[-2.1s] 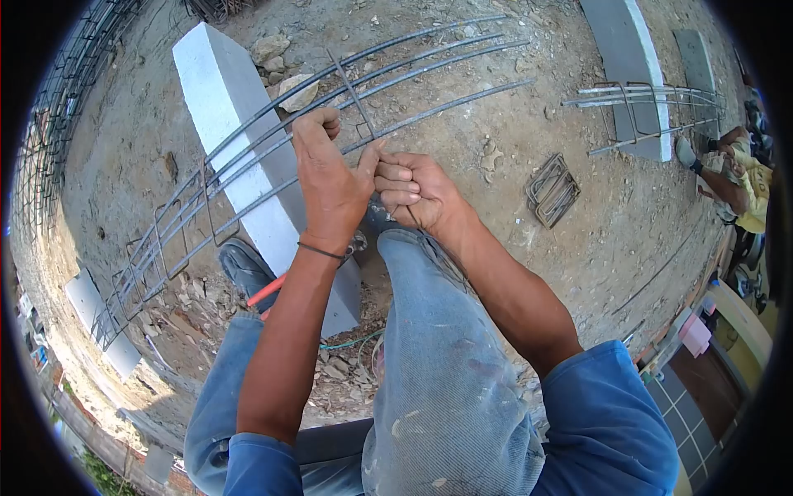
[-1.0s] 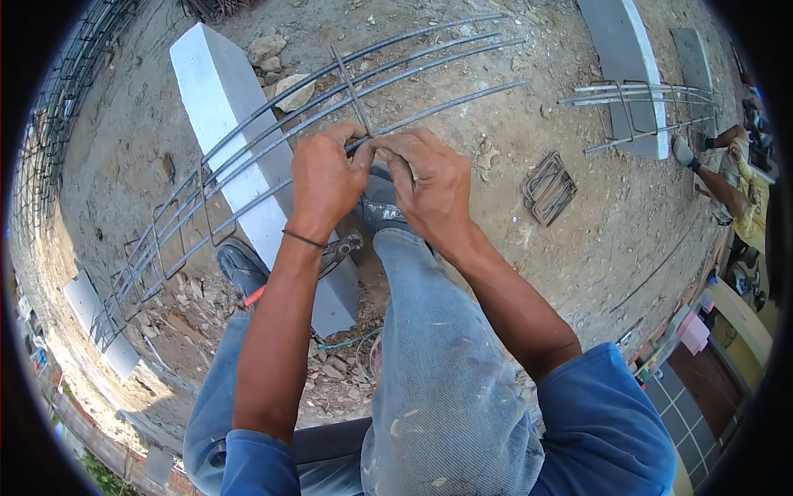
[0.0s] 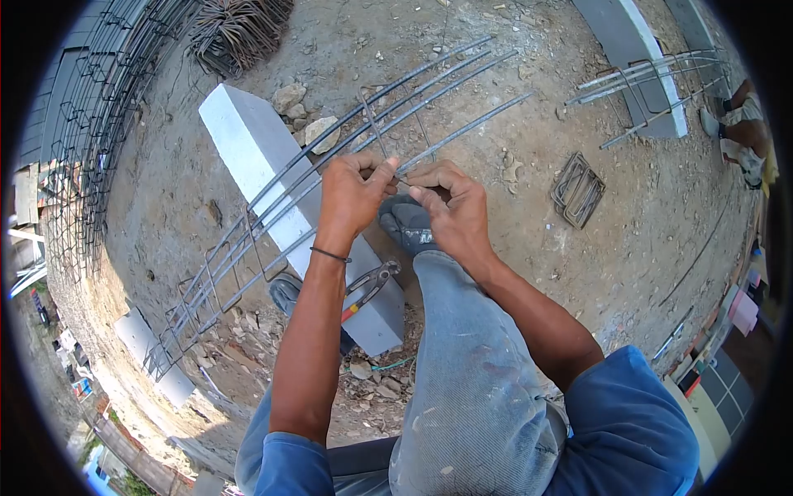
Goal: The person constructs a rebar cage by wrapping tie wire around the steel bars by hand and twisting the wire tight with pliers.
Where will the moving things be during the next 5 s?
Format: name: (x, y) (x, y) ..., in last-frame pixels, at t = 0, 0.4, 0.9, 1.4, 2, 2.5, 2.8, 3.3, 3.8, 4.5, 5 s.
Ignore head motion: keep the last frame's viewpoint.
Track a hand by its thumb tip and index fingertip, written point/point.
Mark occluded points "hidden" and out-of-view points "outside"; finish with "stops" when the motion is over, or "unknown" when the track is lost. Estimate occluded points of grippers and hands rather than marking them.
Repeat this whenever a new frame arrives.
red and yellow handled pliers: (368, 286) (368, 286) (368, 286) (368, 286) (368, 286) (368, 286) (368, 286) (368, 286) (368, 286) (360, 294) (383, 276)
coil of thin tie wire: (409, 182) (460, 222) (461, 225) (446, 215) (445, 230) (403, 204) (395, 208) (456, 264) (431, 270) (409, 267) (409, 267)
left hand: (397, 162)/(392, 178) (396, 161)/(392, 178) (392, 151)/(394, 166) (391, 153)/(390, 160) (385, 158)/(393, 162) (388, 160)/(390, 170) (390, 160)/(389, 166) (396, 164)/(391, 174) (399, 162)/(391, 173) (397, 160)/(387, 178) (394, 160)/(390, 171)
right hand: (418, 189)/(413, 181) (411, 170)/(409, 165) (393, 159)/(386, 127) (441, 176)/(445, 174) (382, 163)/(392, 162) (410, 189)/(407, 180) (401, 199)/(399, 187) (406, 182)/(409, 182) (409, 173)/(409, 187) (387, 290)/(374, 269) (426, 285)/(411, 261)

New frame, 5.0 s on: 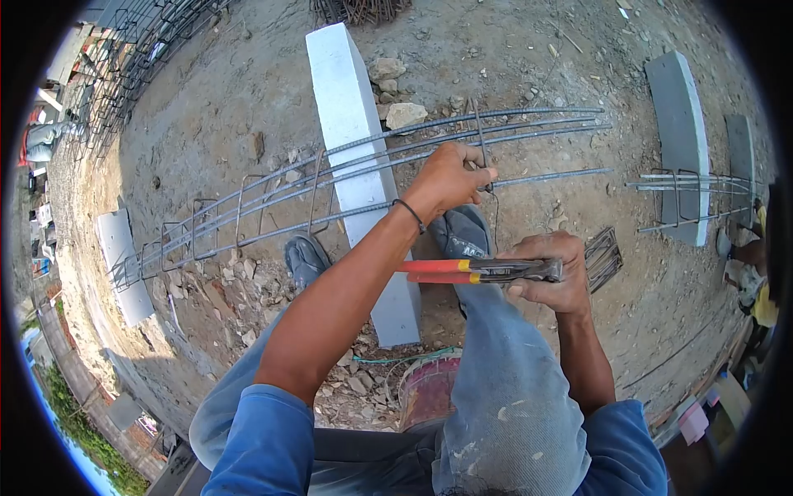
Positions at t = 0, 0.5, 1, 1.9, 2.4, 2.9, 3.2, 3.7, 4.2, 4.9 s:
red and yellow handled pliers: (483, 270) (575, 254) (514, 259) (512, 242) (516, 249) (516, 253) (525, 241) (532, 223) (520, 245) (522, 241)
right hand: (511, 290)/(504, 265) (567, 262)/(561, 235) (506, 268)/(502, 279) (505, 242)/(512, 259) (503, 254)/(505, 253) (529, 233)/(507, 269) (521, 273)/(529, 249) (538, 247)/(546, 219) (527, 263)/(528, 260) (532, 266)/(544, 252)

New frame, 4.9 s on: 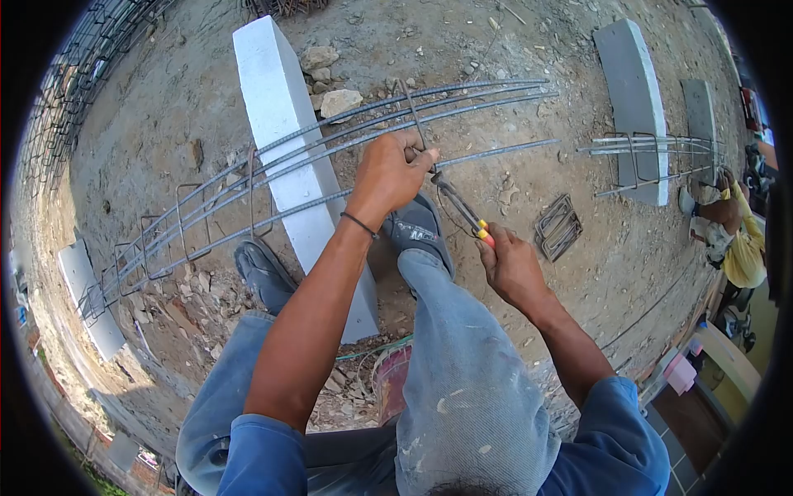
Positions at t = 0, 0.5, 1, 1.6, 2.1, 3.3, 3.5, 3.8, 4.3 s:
red and yellow handled pliers: (470, 218) (477, 217) (475, 213) (525, 202) (504, 210) (487, 274) stops
coil of thin tie wire: (458, 223) (458, 223) (458, 223) (504, 246) (456, 234) (413, 209) (438, 202) (424, 189) (493, 145)
left hand: (433, 154)/(416, 163) (432, 153)/(418, 160) (433, 155)/(417, 161) (447, 191)/(431, 167) (463, 234)/(452, 229) (395, 163)/(421, 190) (407, 174)/(434, 195) (367, 151)/(393, 155) (408, 127)/(420, 120)
right hand: (484, 243)/(496, 227) (492, 255)/(500, 228) (491, 251)/(490, 229) (526, 250)/(515, 246) (494, 252)/(518, 230) (420, 159)/(421, 155) (425, 166)/(424, 155) (424, 211)/(425, 143) (471, 151)/(485, 124)

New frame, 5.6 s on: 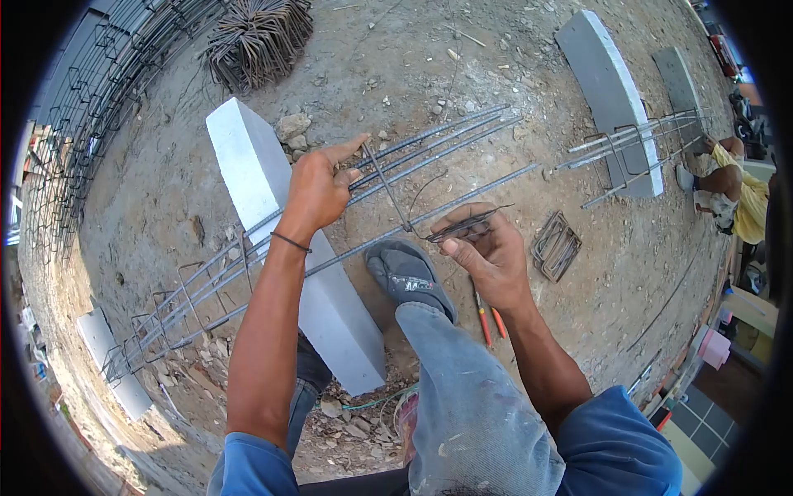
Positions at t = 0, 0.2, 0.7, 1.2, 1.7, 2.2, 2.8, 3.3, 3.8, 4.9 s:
coil of thin tie wire: (465, 227) (467, 227) (468, 224) (442, 228) (418, 244) (369, 152) (355, 118) (332, 100) (346, 97) (342, 97)
left hand: (351, 174)/(362, 136) (355, 174)/(365, 136) (347, 168)/(360, 146) (347, 165)/(365, 143) (349, 160)/(366, 139) (335, 146)/(342, 120) (343, 146)/(329, 128) (366, 150)/(361, 146) (364, 148)/(357, 144) (365, 143)/(356, 146)
right hand: (445, 245)/(449, 217) (453, 244)/(456, 217) (452, 243)/(455, 214) (428, 251)/(431, 220) (404, 272)/(406, 241) (362, 140)/(361, 141) (353, 126)/(354, 109) (348, 115)/(350, 88) (366, 125)/(369, 126) (381, 130)/(384, 128)

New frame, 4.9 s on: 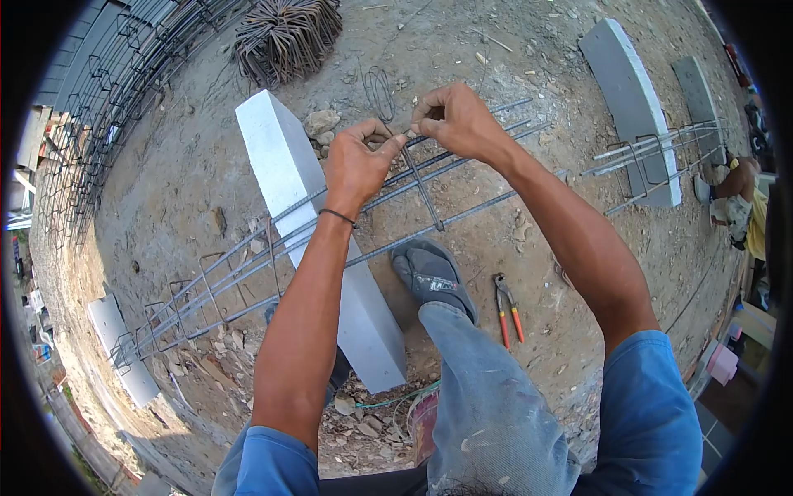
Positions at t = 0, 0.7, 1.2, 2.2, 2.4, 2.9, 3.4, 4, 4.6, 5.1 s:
coil of thin tie wire: (379, 94) (383, 96) (380, 96) (376, 103) (382, 105) (390, 102) (399, 100) (390, 94) (423, 119) (429, 122)
left hand: (401, 141)/(391, 143) (400, 142)/(392, 144) (400, 141)/(391, 145) (392, 126)/(392, 141) (394, 123)/(393, 138) (397, 125)/(395, 131) (395, 126)/(398, 131) (385, 110)/(399, 122) (341, 165)/(337, 157) (413, 153)/(388, 136)
right hand: (417, 129)/(420, 127) (432, 156)/(420, 156) (416, 153)/(410, 127) (399, 138)/(402, 119) (402, 133)/(407, 114) (411, 154)/(388, 133) (397, 143)/(394, 137) (401, 138)/(386, 139) (384, 125)/(377, 114) (552, 177)/(557, 161)

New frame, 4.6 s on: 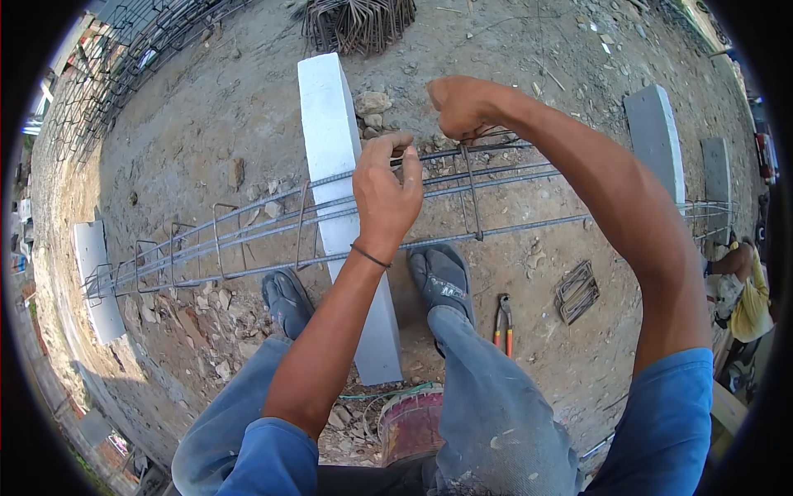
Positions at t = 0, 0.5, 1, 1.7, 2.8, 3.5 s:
red and yellow handled pliers: (503, 325) (503, 325) (503, 325) (506, 327) (523, 85) (491, 74)
coil of thin tie wire: (491, 130) (504, 135) (495, 132) (434, 106) (457, 108) (457, 108)
left hand: (410, 149)/(406, 140) (480, 159)/(463, 136) (467, 146)/(459, 145) (455, 139)/(436, 119) (391, 220)/(373, 158) (384, 217)/(372, 161)
right hand: (453, 124)/(447, 112) (601, 216)/(607, 203) (490, 362)/(513, 348) (495, 358)/(514, 344) (565, 49)/(523, 44) (500, 27)/(459, 41)

